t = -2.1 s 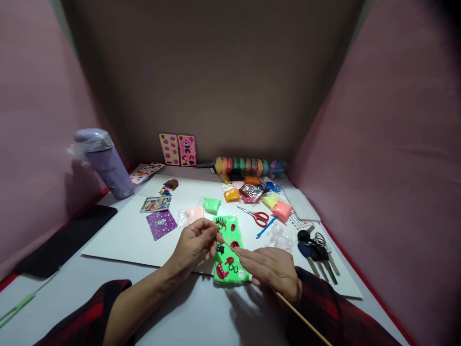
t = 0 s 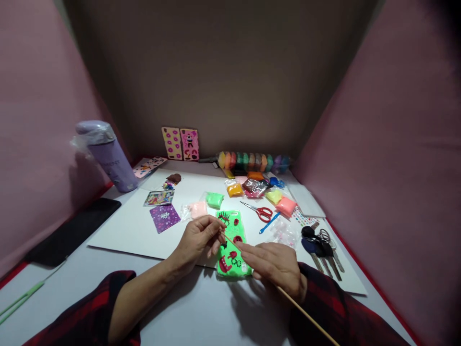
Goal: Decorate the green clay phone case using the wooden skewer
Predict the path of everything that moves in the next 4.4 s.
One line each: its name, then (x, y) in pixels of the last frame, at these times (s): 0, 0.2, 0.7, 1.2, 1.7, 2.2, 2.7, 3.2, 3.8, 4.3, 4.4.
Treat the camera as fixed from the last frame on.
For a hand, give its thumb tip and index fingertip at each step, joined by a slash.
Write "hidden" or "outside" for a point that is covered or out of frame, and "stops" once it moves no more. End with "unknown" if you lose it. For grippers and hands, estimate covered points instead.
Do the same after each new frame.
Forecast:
wooden skewer: (279, 288) (278, 286) (282, 285) (295, 288) (305, 290) (317, 290) (296, 289) (290, 290) stops
left hand: (223, 221)/(224, 227) (223, 223)/(226, 227) (222, 221)/(225, 230) (225, 224)/(222, 229) (227, 225)/(227, 227) (226, 226)/(226, 229) (228, 228)/(228, 230) stops
right hand: (255, 273)/(241, 256) (256, 275)/(242, 256) (259, 274)/(245, 256) (271, 280)/(254, 259) (281, 278)/(262, 259) (289, 272)/(269, 258) (274, 285)/(256, 261) (263, 278)/(247, 257) (272, 282)/(253, 261) stops

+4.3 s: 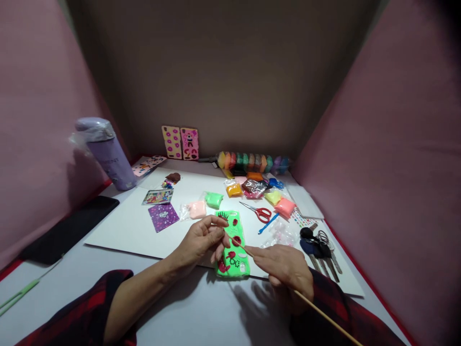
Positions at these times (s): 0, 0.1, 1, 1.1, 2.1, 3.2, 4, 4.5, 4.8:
right hand: (271, 282)/(253, 260) (269, 281)/(251, 260) (270, 284)/(252, 261) (267, 283)/(249, 261) (265, 277)/(248, 257) (262, 276)/(247, 255) (266, 282)/(250, 260) stops

